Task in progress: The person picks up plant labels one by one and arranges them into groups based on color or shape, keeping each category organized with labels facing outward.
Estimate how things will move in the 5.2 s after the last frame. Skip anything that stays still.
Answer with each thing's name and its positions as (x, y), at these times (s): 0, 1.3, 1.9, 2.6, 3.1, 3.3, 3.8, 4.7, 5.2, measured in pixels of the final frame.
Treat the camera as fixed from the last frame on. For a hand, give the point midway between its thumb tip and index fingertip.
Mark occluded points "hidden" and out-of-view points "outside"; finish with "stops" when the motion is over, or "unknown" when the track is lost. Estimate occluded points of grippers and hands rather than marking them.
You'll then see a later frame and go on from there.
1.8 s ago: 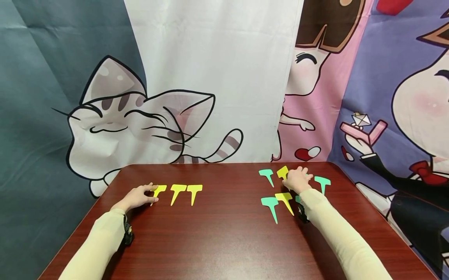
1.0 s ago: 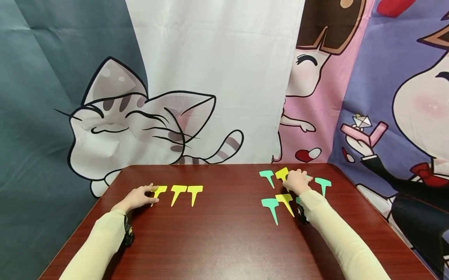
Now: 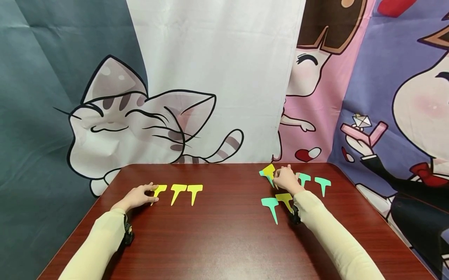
yellow T-shaped plant label: (270, 172) (240, 177) (226, 181) (218, 184) (216, 185) (215, 186) (213, 186) stops
right hand: (277, 183) (246, 187) (233, 190) (222, 195) (218, 196) (217, 197) (214, 198) stops

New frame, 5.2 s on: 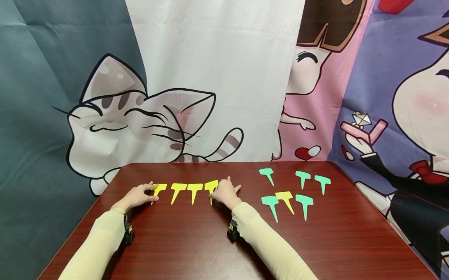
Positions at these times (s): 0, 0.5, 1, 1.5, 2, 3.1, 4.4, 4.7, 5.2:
right hand: (211, 198) (212, 197) (216, 191) (220, 188) (229, 187) (260, 193) (287, 201) (289, 206) (292, 212)

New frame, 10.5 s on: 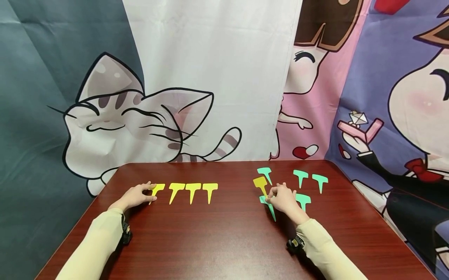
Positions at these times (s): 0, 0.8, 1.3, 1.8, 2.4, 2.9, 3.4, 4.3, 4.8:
yellow T-shaped plant label: (262, 184) (245, 184) (237, 184) (232, 185) (229, 184) (225, 185) stops
right hand: (269, 202) (252, 201) (245, 201) (239, 200) (235, 200) (231, 201) (229, 200) (230, 197) (230, 196)

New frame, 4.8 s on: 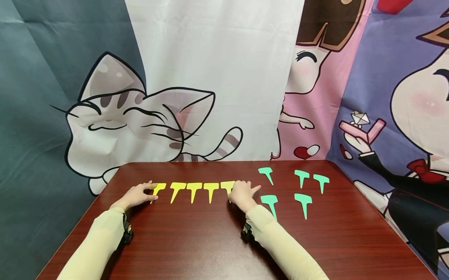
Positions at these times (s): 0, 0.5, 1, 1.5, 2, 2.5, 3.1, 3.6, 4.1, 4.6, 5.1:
right hand: (231, 196) (231, 195) (232, 195) (233, 192) (235, 194) (241, 195) (251, 201) (261, 200) (267, 202) (272, 208) (274, 206)

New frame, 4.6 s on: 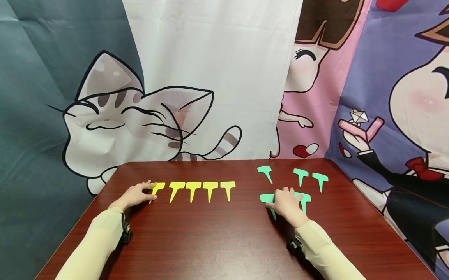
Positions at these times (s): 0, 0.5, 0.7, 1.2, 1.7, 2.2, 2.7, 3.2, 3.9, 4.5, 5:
green T-shaped plant label: (268, 199) (268, 199) (267, 199) (266, 198) (266, 196) (267, 196) (261, 194) (246, 194) (220, 195) (199, 202) (186, 206)
right hand: (271, 207) (273, 205) (273, 205) (272, 206) (271, 206) (270, 206) (263, 204) (248, 204) (220, 205) (199, 213) (186, 218)

